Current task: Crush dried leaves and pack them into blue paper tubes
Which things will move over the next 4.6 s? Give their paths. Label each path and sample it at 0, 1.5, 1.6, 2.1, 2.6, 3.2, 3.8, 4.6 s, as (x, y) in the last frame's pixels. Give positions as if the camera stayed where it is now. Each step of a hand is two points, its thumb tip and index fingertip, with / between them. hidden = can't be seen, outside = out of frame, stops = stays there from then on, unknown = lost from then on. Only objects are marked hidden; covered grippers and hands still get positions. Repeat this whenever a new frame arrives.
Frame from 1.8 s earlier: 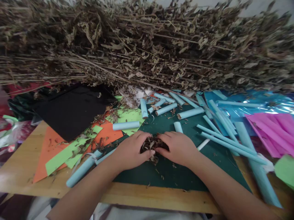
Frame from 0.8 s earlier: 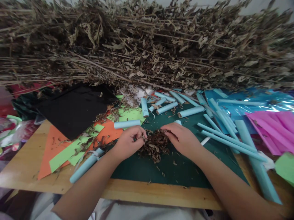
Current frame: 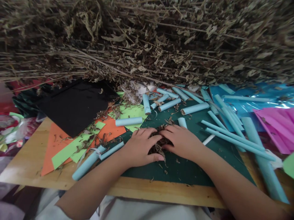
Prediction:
pile of crushed dried leaves: (159, 145) (159, 151) (164, 149) (154, 149) (156, 146) (155, 145) (155, 141) (158, 144)
left hand: (164, 160)/(162, 137) (164, 169)/(166, 145) (162, 162)/(161, 153) (146, 150)/(146, 145) (145, 146)/(144, 146) (153, 148)/(146, 147) (156, 149)/(146, 149) (154, 143)/(157, 144)
right hand: (164, 144)/(160, 136) (162, 154)/(154, 130) (162, 159)/(153, 135) (161, 154)/(155, 145) (162, 142)/(160, 143) (159, 151)/(158, 140) (158, 151)/(157, 144) (164, 143)/(159, 142)

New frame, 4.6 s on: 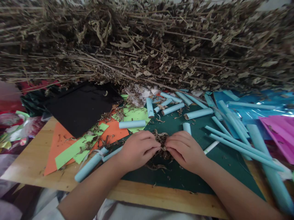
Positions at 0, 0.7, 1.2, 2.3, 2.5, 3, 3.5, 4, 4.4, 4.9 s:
left hand: (158, 147)/(161, 148) (162, 148)/(163, 151) (156, 142)/(158, 143) (155, 139)/(155, 142) (158, 142)/(159, 144) (162, 147)/(163, 149) (166, 145)/(161, 151) (165, 149)/(163, 155) (170, 157)/(163, 169) (168, 157)/(161, 160)
right hand: (168, 148)/(164, 147) (166, 146)/(163, 147) (166, 145)/(160, 140) (163, 148)/(161, 138) (165, 145)/(164, 145) (166, 147)/(165, 148) (161, 156)/(162, 144) (164, 152)/(164, 148) (167, 152)/(170, 159) (167, 156)/(163, 148)

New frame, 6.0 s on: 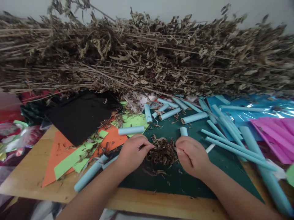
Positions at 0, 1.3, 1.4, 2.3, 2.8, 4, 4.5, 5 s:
pile of crushed dried leaves: (162, 153) (156, 152) (156, 153) (155, 151) (155, 155) (160, 152) (160, 154) (168, 153)
thin white stick: (210, 148) (210, 148) (210, 148) (210, 148) (210, 148) (210, 148) (210, 148) (204, 155)
long thin blue paper tube: (241, 154) (241, 154) (241, 154) (241, 154) (241, 154) (241, 154) (241, 154) (231, 149)
left hand: (152, 145)/(150, 150) (148, 146)/(149, 142) (149, 145)/(151, 145) (158, 159)/(156, 134) (155, 158)/(163, 141) (140, 140)/(145, 141) (149, 145)/(150, 144) (170, 180)/(169, 148)
right hand: (179, 149)/(178, 155) (164, 151)/(164, 151) (164, 151)/(159, 147) (157, 169)/(150, 148) (160, 156)/(154, 148) (157, 134)/(155, 133) (160, 141)/(156, 143) (210, 152)/(204, 149)

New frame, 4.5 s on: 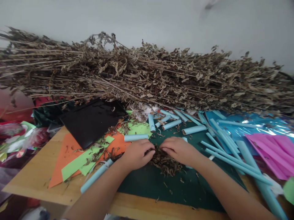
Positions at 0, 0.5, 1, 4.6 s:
pile of crushed dried leaves: (164, 161) (171, 160) (167, 158) (167, 158)
thin white stick: (212, 158) (205, 165) (195, 157) (178, 174)
long thin blue paper tube: (238, 167) (229, 161) hidden (200, 160)
left hand: (154, 151)/(154, 151) (174, 187)/(172, 156) (157, 157)/(160, 139) (150, 142)/(149, 147)
right hand: (164, 148)/(160, 150) (211, 163)/(205, 160) (199, 159)/(194, 159) (192, 196)/(186, 199)

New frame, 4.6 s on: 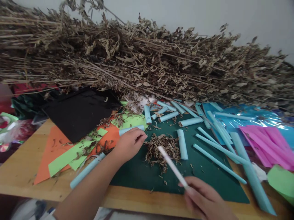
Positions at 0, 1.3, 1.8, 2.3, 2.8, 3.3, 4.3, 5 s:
thin white stick: (174, 167) (221, 145) (207, 147) (198, 148) (204, 155) (211, 162) (194, 167) (202, 166)
left hand: (145, 136)/(144, 140) (152, 165)/(153, 162) (152, 167)/(153, 163) (150, 154)/(144, 156) (150, 153)/(144, 155) (149, 153)/(143, 154) (150, 157)/(148, 159) (155, 160)/(154, 148)
right hand: (187, 189)/(180, 190) (205, 162)/(209, 172) (201, 164)/(207, 177) (204, 168)/(213, 184) unknown

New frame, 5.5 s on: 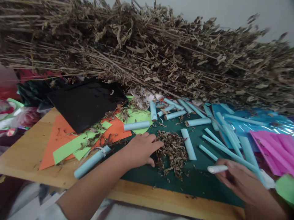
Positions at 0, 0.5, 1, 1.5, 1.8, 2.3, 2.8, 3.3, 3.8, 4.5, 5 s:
thin white stick: (218, 169) (246, 177) (219, 162) (210, 164) (228, 161) (202, 159) (194, 154) (186, 153) (183, 153) (174, 154) (173, 156)
left hand: (153, 166)/(162, 145) (155, 161)/(158, 145) (154, 168)/(159, 144) (157, 155)/(158, 143) (152, 142)/(153, 145) (152, 150)/(152, 148) (154, 149)/(152, 147) (154, 149)/(151, 147) stops
right hand: (219, 158)/(219, 175) (226, 158)/(221, 174) (220, 155)/(217, 171) (223, 159)/(220, 177) (220, 156)/(216, 172) (214, 153)/(210, 168) (208, 149)/(206, 165) (205, 151)/(204, 166) (204, 154)/(205, 170) (195, 157)/(199, 171) (194, 156)/(198, 171)

